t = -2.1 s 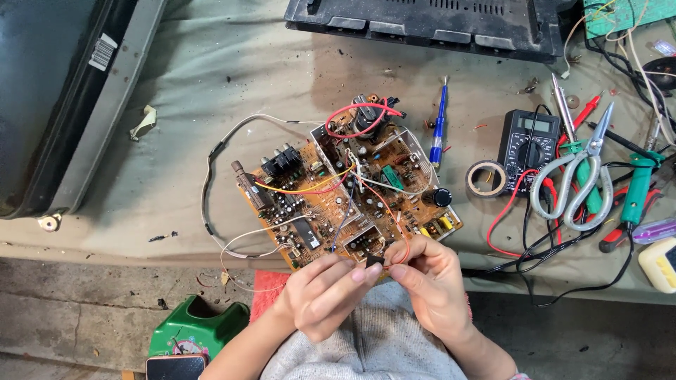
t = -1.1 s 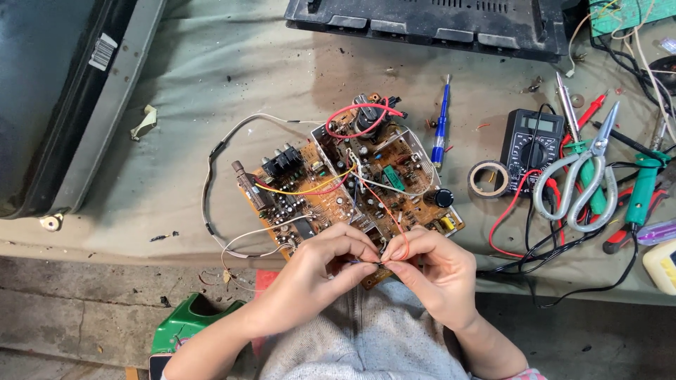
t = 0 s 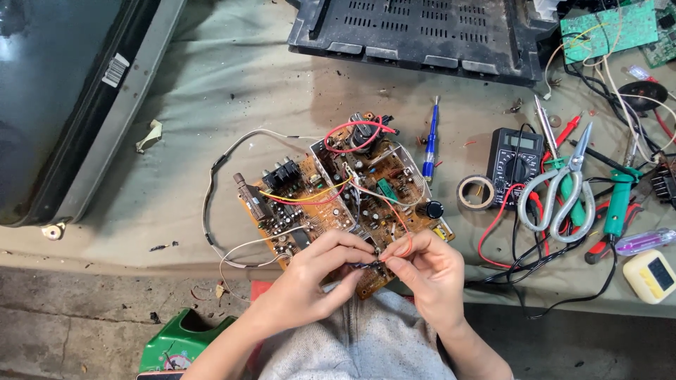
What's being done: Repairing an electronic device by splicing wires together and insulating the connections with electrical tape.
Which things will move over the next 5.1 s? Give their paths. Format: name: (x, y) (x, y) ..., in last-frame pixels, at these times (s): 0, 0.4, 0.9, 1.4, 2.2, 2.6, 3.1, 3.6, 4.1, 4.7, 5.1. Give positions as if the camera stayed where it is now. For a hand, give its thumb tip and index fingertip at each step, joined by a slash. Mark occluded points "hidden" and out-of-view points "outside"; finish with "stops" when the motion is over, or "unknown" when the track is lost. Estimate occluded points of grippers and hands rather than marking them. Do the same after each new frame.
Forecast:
orange and blue spliced wire: (401, 253) (395, 255) (398, 259) (401, 251) (392, 261) (394, 264) (392, 261) (406, 267) (404, 268) (404, 263) (397, 268)
piece of black electrical tape: (375, 265) (368, 262) (378, 269) (379, 268) (392, 279) (390, 279) (379, 276) (387, 280) (390, 279) (392, 274) (386, 280)
left hand: (356, 277)/(371, 262) (353, 265)/(367, 254) (364, 281)/(384, 265) (378, 277)/(392, 265) (382, 282)/(391, 271) (379, 281)/(376, 249) (368, 274)/(355, 247) (361, 281)/(372, 241) (370, 285)/(376, 238) (375, 277)/(381, 270) (371, 298)/(383, 288)
right hand: (390, 264)/(402, 257) (383, 270)/(394, 254) (390, 291)/(388, 247) (384, 281)/(387, 275) (394, 293)/(401, 294) (388, 294)/(395, 291) (408, 311)/(409, 296) (410, 270)/(411, 275) (406, 272)/(407, 276) (402, 272)/(407, 281) (391, 282)/(398, 286)

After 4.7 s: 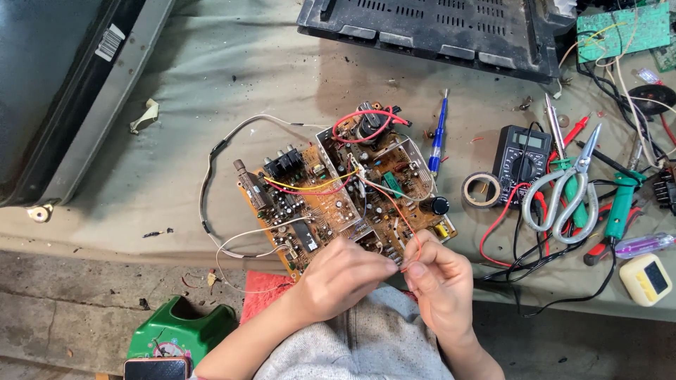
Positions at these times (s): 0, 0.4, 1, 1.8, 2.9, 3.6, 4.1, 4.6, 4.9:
piece of black electrical tape: (399, 270) (394, 275) (395, 269) (390, 270) (397, 263) (393, 268) (387, 269) (382, 271) (385, 261)
left hand: (382, 272)/(390, 266) (378, 295)/(392, 284) (384, 275)/(384, 277) (380, 272)/(381, 273) (386, 273)/(387, 273) (384, 263)/(381, 257) (372, 264)/(378, 263) (370, 264)/(376, 264) (375, 258)/(373, 254)
right hand: (410, 268)/(413, 277) (397, 278)/(403, 282) (402, 272)/(402, 270) (392, 277)/(394, 277) (408, 267)/(412, 266) (400, 265)/(406, 268) (399, 268)/(401, 267) (387, 274)/(387, 270) (390, 270)/(390, 265)

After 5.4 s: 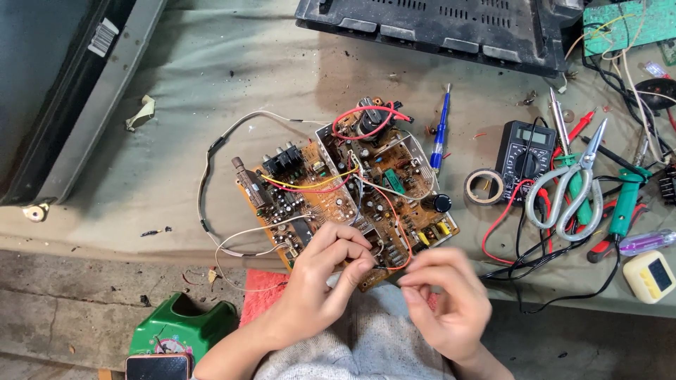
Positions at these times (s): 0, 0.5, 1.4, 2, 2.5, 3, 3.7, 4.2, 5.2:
orange and blue spliced wire: (405, 263) (403, 250) (400, 249) (396, 255) (390, 256) (400, 252) (385, 288) (393, 302) (388, 309)
piece of black electrical tape: (378, 267) (377, 268) (380, 273) (379, 280) (386, 276) (382, 274) (376, 299) (381, 307) (373, 309)
left hand: (367, 264)/(369, 265) (364, 268)/(370, 268) (371, 275)/(367, 269) (370, 287)/(369, 287) (367, 282)/(373, 261) (369, 281)/(374, 266) (372, 322)/(375, 317) (379, 336)/(379, 331) (382, 354)/(372, 332)
right hand: (404, 290)/(403, 282) (390, 271)/(385, 266) (388, 269)/(391, 265) (385, 281)/(385, 279) (400, 286)/(401, 284) (392, 282)/(389, 277) (382, 312)/(382, 304) (394, 317)/(389, 315) (376, 326)/(378, 323)

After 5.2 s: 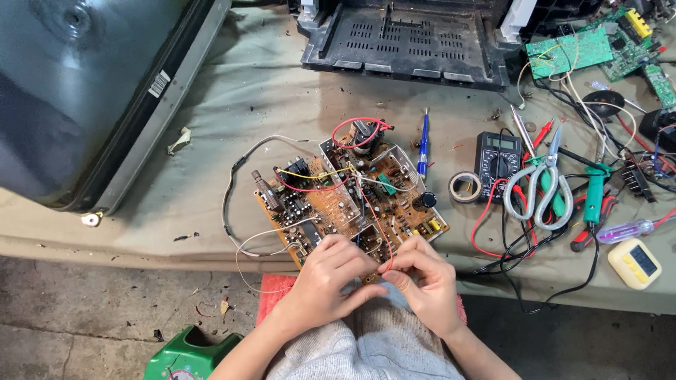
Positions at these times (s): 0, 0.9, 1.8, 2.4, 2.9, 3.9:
orange and blue spliced wire: (390, 260) (391, 279) (378, 239) (376, 257) (365, 246) (365, 246)
piece of black electrical tape: (378, 274) hidden hidden hidden (341, 256) (341, 256)
yellow and red wire pair: (314, 182) (314, 182) (400, 212) (402, 202) (382, 170) (307, 179)
white wire with connector: (392, 187) (392, 187) (392, 187) (392, 187) (387, 184) (428, 159)
left hand: (386, 291)/(375, 271) (382, 296)/(389, 285) (273, 228)/(295, 219) (377, 282)/(365, 277) (325, 191)/(324, 160) (262, 166)/(282, 154)
right hand: (380, 275)/(382, 275) (311, 224)/(299, 155) (407, 256)/(422, 260) (418, 236)/(430, 224) (400, 167)/(395, 148) (451, 181)/(435, 168)

